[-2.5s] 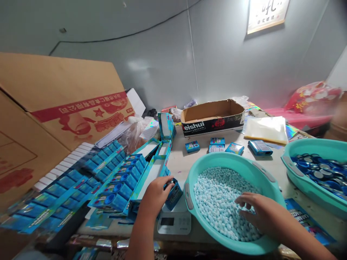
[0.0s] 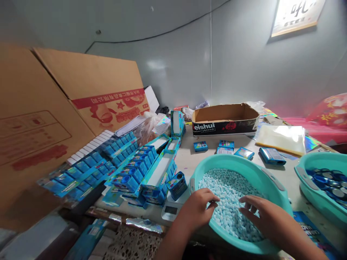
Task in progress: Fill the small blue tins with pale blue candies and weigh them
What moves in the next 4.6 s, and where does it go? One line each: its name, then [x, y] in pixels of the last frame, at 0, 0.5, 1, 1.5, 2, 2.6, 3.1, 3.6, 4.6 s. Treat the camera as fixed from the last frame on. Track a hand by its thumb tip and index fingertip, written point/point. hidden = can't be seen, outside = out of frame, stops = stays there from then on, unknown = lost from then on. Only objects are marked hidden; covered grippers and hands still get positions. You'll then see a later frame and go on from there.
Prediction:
small blue tin: [177, 186] [177, 186] [177, 186] [177, 186] [177, 186] [178, 182] [179, 180] [166, 141] [168, 147]
left hand: [217, 206]/[223, 203] [181, 172]/[184, 169] [181, 174]/[183, 173] [236, 224]/[234, 219] [229, 222]/[234, 218] [195, 179]/[190, 166] [189, 175]/[182, 169] [172, 141]/[170, 138] [175, 146]/[171, 143]
right hand: [240, 207]/[238, 203] [240, 205]/[238, 203] [240, 205]/[237, 203] [243, 216]/[237, 207] [244, 211]/[244, 219] [244, 210]/[240, 207] [242, 208]/[240, 206] stops

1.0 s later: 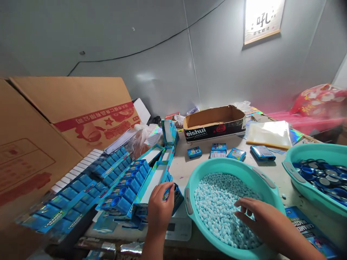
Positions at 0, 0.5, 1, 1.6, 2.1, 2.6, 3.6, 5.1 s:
small blue tin: [176, 198] [176, 198] [176, 198] [175, 195] [175, 192] [158, 153] [161, 159] [155, 165]
left hand: [174, 187]/[175, 185] [234, 232]/[232, 227] [227, 231]/[232, 226] [190, 190]/[184, 176] [182, 186]/[176, 181] [163, 153]/[160, 150] [168, 157]/[163, 154] [159, 194]/[160, 184]
right hand: [236, 210]/[234, 208] [241, 222]/[235, 213] [241, 216]/[243, 225] [241, 215]/[237, 213] [239, 213]/[237, 212] [237, 212]/[237, 211] [238, 213]/[237, 213] [237, 211]/[234, 210]

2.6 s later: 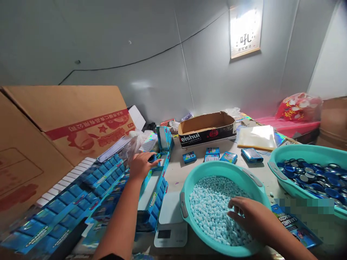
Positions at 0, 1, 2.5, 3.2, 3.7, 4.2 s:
small blue tin: [153, 158] [156, 164] [150, 171] stops
left hand: [158, 158]/[156, 155] [163, 162]/[159, 159] [155, 200]/[155, 190] [219, 213]/[217, 201] [226, 211]/[219, 191] [212, 175]/[209, 169]
right hand: [230, 211]/[230, 211] [231, 213]/[230, 213] [229, 211]/[228, 211] [254, 209]/[243, 200] unknown

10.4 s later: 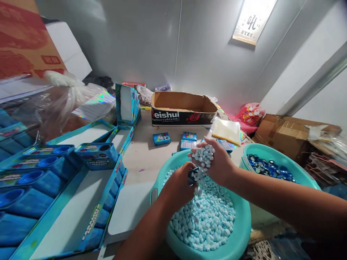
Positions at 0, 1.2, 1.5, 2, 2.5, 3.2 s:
left hand: [193, 183]/[198, 171] [192, 180]/[192, 169] [193, 180]/[192, 167] [195, 178]/[192, 167] [192, 178]/[192, 164] [194, 180]/[194, 169]
right hand: [204, 138]/[200, 146] [197, 167]/[192, 173] [197, 171]/[194, 172] [198, 171]/[193, 159] [200, 167]/[195, 171] [195, 173]/[192, 167]

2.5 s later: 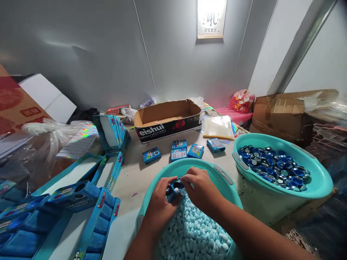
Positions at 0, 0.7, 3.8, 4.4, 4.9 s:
small blue tin: [174, 190] [174, 191] [177, 195] stops
left hand: [178, 193]/[176, 178] [179, 195]/[179, 183] [181, 204]/[186, 186] [185, 208]/[188, 194] [186, 206]/[189, 192]
right hand: [183, 179]/[179, 185] [177, 189]/[174, 182] [189, 166]/[189, 167] [186, 168]/[186, 171] [184, 170]/[185, 173]

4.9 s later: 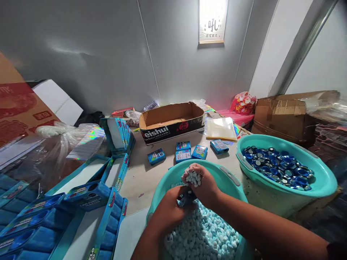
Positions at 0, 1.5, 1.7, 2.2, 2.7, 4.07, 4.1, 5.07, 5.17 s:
left hand: [194, 205]/[196, 191] [190, 202]/[194, 188] [189, 203]/[194, 189] [188, 206]/[195, 191] [191, 206]/[195, 189] [191, 203]/[194, 184] [191, 203]/[193, 185] [186, 199]/[188, 184] [186, 199]/[188, 184]
right hand: [192, 170]/[193, 173] [191, 169]/[189, 172] [191, 169]/[189, 172] [192, 167]/[190, 173] [191, 164]/[185, 172] [189, 165]/[182, 183] [189, 165]/[182, 183] [190, 181]/[188, 182] [191, 181]/[190, 185]

